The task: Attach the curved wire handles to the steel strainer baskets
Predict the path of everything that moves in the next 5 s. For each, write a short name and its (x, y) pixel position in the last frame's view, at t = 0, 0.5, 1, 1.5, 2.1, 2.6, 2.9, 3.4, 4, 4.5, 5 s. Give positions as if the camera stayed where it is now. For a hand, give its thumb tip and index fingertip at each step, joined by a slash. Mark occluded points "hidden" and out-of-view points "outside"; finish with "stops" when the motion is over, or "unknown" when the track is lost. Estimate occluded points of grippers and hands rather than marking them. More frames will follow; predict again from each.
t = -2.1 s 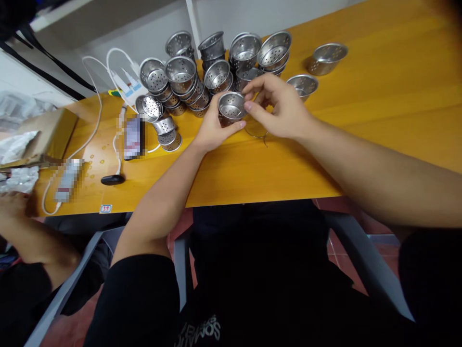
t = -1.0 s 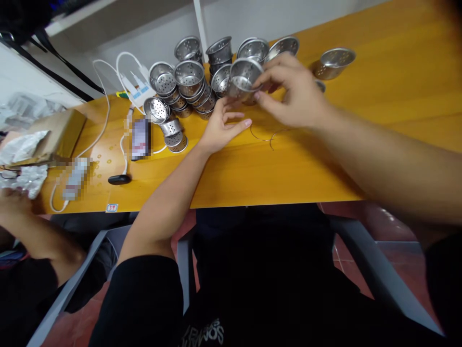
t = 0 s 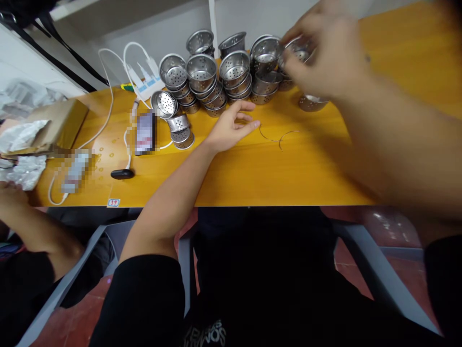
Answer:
perforated steel strainer basket: (312, 101) (322, 92) (263, 112) (258, 111) (258, 112) (257, 109) (254, 110) (257, 110) (260, 112) (260, 113) (255, 113)
curved wire handle: (287, 133) (287, 133) (287, 133) (283, 130) (279, 127) (289, 97) (292, 89) (272, 95) (267, 98) (261, 108) (263, 109)
left hand: (255, 124)/(253, 110) (255, 124)/(253, 111) (265, 132)/(259, 99) (260, 126)/(252, 98) (261, 127)/(253, 101) (255, 127)/(247, 95) (257, 128)/(249, 94) (261, 126)/(250, 97) (268, 131)/(253, 99) (268, 132)/(256, 99) (262, 127)/(255, 105)
right hand: (285, 60)/(278, 43) (303, 109)/(321, 65) (259, 119)/(265, 92) (276, 137)/(270, 134) (283, 145)/(289, 143) (297, 108)/(293, 102) (279, 94)/(285, 94) (270, 97)/(262, 97) (258, 110)/(252, 91) (259, 104)/(253, 101) (265, 117)/(258, 115)

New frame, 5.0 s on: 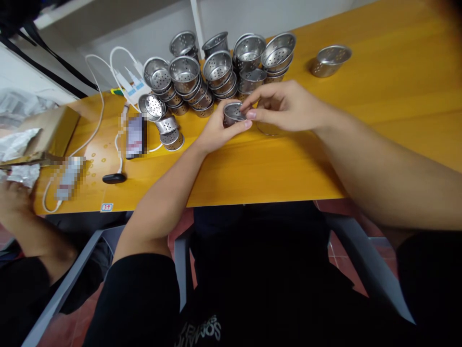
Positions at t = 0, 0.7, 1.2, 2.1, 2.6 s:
perforated steel strainer basket: (234, 114) (238, 114) (237, 112) (234, 111) (270, 35)
curved wire handle: (238, 110) (239, 116) (243, 100) hidden hidden
left hand: (247, 126)/(240, 104) (250, 132)/(241, 102) (248, 129)/(237, 98) (246, 128)/(237, 92) (244, 121)/(234, 97)
right hand: (245, 117)/(242, 114) (242, 123)/(251, 116) (245, 106)/(250, 98) (246, 135)/(238, 120) (276, 60)/(274, 43)

